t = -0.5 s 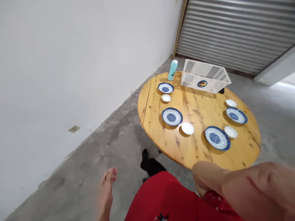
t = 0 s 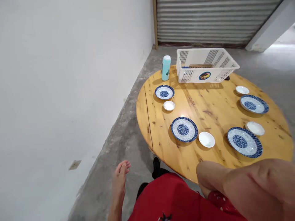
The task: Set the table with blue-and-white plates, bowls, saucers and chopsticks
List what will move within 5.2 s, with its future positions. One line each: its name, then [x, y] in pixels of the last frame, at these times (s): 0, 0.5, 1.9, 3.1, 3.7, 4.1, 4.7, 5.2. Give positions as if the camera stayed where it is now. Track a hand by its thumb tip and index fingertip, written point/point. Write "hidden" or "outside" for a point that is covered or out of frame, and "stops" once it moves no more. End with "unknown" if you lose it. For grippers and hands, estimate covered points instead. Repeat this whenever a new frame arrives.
blue-and-white plate: [165, 93] [165, 93] [177, 112] [184, 130] [183, 129] [181, 134] [189, 163] [224, 213]
left hand: [127, 163]/[128, 162] [144, 111]/[145, 114] [167, 107]/[165, 109] [175, 122]/[169, 123] [177, 121]/[174, 122] [173, 123]/[171, 124] [182, 150]/[177, 151] [212, 195]/[206, 193]

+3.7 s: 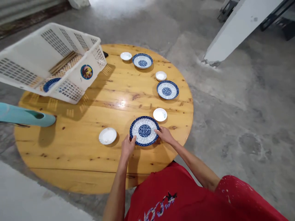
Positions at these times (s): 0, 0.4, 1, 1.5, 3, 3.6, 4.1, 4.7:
blue-and-white plate: [145, 131] [151, 140] [182, 146] [211, 134] [171, 87] [168, 88] [168, 88] [184, 90]
left hand: [135, 135]/[134, 138] [137, 144]/[137, 147] [169, 149]/[168, 153] [200, 138]/[198, 140] [165, 94]/[166, 96] [163, 95]/[164, 97] [163, 94]/[159, 96] [176, 95]/[175, 96]
right hand: [155, 129]/[157, 131] [162, 144]/[163, 146] [193, 150]/[190, 151] [222, 135]/[216, 137] [178, 82]/[180, 85] [174, 84]/[175, 85] [173, 85]/[174, 85] [191, 87]/[189, 91]

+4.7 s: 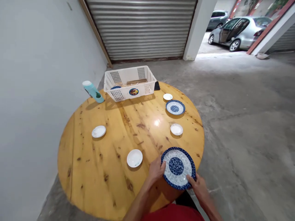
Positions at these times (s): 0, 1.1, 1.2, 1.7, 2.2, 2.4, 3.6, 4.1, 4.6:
blue-and-white plate: [178, 168] [255, 165] [248, 156] [211, 119] [187, 106] [181, 105] [175, 107] [175, 106] [184, 106]
left hand: [164, 161]/[164, 160] [237, 158]/[235, 160] [232, 151]/[230, 153] [201, 120]/[200, 122] [180, 110]/[179, 112] [175, 109]/[174, 111] [172, 110]/[169, 114] unknown
right hand: [187, 174]/[186, 175] [271, 175]/[266, 177] [262, 162]/[259, 166] [220, 119]/[220, 122] [194, 105]/[196, 107] [187, 102]/[189, 103] [179, 103]/[180, 103] [178, 102]/[178, 104] [186, 102]/[187, 103]

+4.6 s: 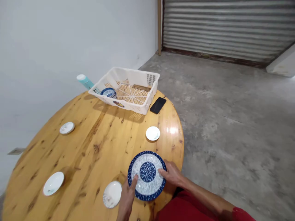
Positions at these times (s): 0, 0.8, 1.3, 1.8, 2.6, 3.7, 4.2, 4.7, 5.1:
blue-and-white plate: [147, 174] [160, 197] [202, 148] [202, 126] [146, 72] [136, 95] stops
left hand: [137, 175]/[138, 173] [146, 193]/[146, 189] [186, 148]/[183, 148] [188, 131]/[185, 134] [127, 85]/[137, 92] [133, 103]/[132, 106] [136, 104]/[133, 107] [137, 103]/[135, 106] [133, 99]/[131, 102]
right hand: [159, 170]/[161, 170] [174, 187]/[175, 187] [209, 145]/[207, 147] [205, 124]/[208, 127] [152, 76]/[154, 77] [142, 95]/[142, 93] stops

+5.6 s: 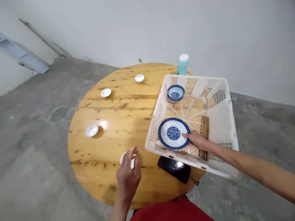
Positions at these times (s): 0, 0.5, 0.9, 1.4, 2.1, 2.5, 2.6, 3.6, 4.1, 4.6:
left hand: [136, 157]/[137, 147] [104, 189]/[110, 177] outside outside unknown
right hand: [183, 135]/[185, 137] [205, 160]/[204, 149] outside/[129, 213] outside [32, 198]/[36, 199] [23, 182]/[28, 183] [20, 177]/[26, 177] [38, 111]/[40, 111] [46, 98]/[50, 98] [62, 90]/[65, 90]

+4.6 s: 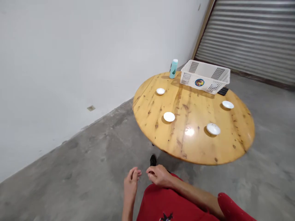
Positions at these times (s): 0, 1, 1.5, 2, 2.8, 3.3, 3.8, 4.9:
small white saucer: [160, 91] [160, 91] [160, 91] [163, 99] [169, 116] [169, 116] [160, 125] [187, 194]
left hand: [136, 170]/[137, 171] [146, 102]/[146, 103] [156, 91]/[155, 93] unknown
right hand: [149, 176]/[145, 176] [162, 129]/[161, 131] [151, 125]/[152, 130] [157, 125]/[157, 127] [171, 119]/[173, 120] [171, 119]/[173, 121] [161, 130]/[158, 129] [192, 204]/[184, 201]

